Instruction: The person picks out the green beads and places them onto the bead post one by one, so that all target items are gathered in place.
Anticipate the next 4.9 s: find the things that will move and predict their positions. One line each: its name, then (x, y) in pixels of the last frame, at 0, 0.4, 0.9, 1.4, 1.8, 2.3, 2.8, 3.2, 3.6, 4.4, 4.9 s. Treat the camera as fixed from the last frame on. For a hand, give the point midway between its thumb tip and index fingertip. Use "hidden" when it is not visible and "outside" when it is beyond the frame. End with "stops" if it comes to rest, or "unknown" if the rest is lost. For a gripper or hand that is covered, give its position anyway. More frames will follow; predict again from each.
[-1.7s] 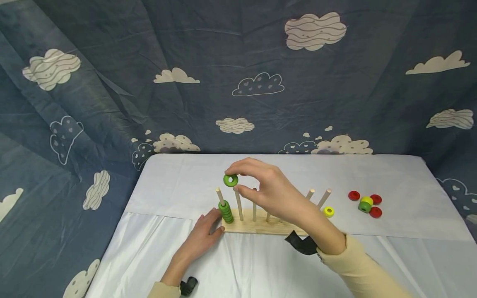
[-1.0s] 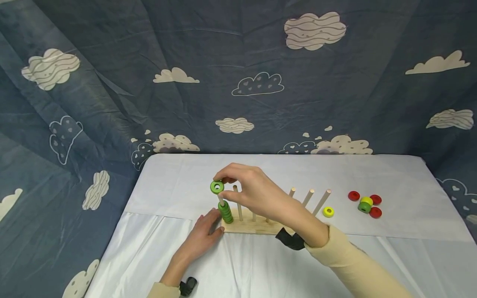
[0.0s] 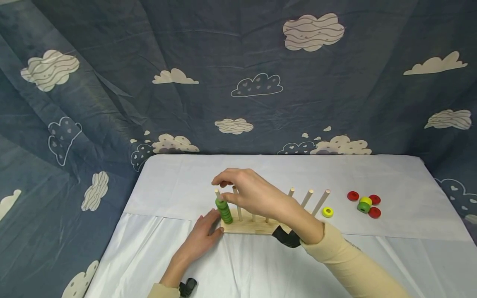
right hand: (224, 191) (226, 190) (235, 207) (251, 227) (264, 236) (283, 241) (307, 241) (328, 235) (345, 225) (370, 210) (366, 206)

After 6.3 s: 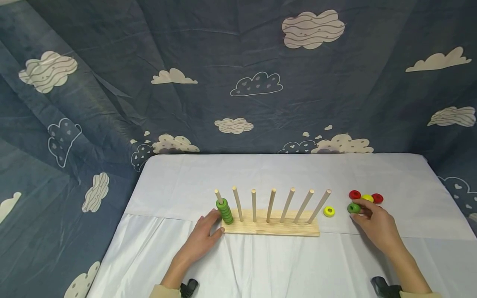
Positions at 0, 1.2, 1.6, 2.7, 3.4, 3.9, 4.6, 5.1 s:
green ring bead: (354, 208) (354, 213) (354, 213) (359, 193) (353, 181) (344, 175) (327, 169) (310, 168)
right hand: (357, 209) (357, 214) (358, 212) (361, 192) (356, 182) (348, 178) (332, 172) (315, 171)

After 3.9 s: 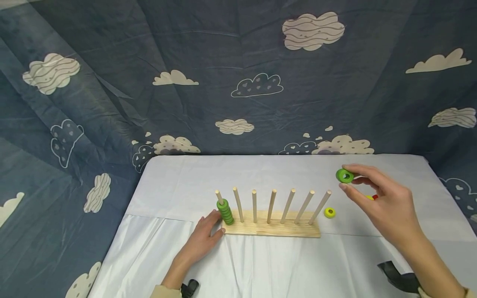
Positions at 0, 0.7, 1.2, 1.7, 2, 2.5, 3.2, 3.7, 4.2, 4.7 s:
green ring bead: (344, 175) (328, 169) (310, 168) (289, 171) (276, 174) (262, 174) (240, 175) (227, 177) (217, 181) (215, 189)
right hand: (348, 178) (332, 173) (315, 172) (295, 174) (282, 177) (267, 177) (247, 177) (235, 178) (225, 182) (222, 190)

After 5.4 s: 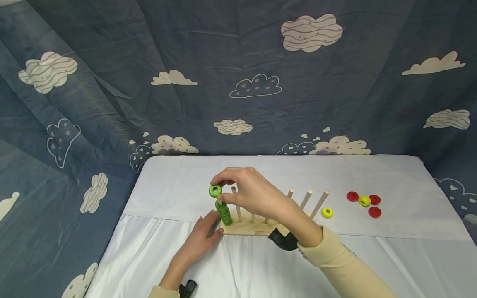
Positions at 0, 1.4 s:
green ring bead: (215, 190) (219, 200)

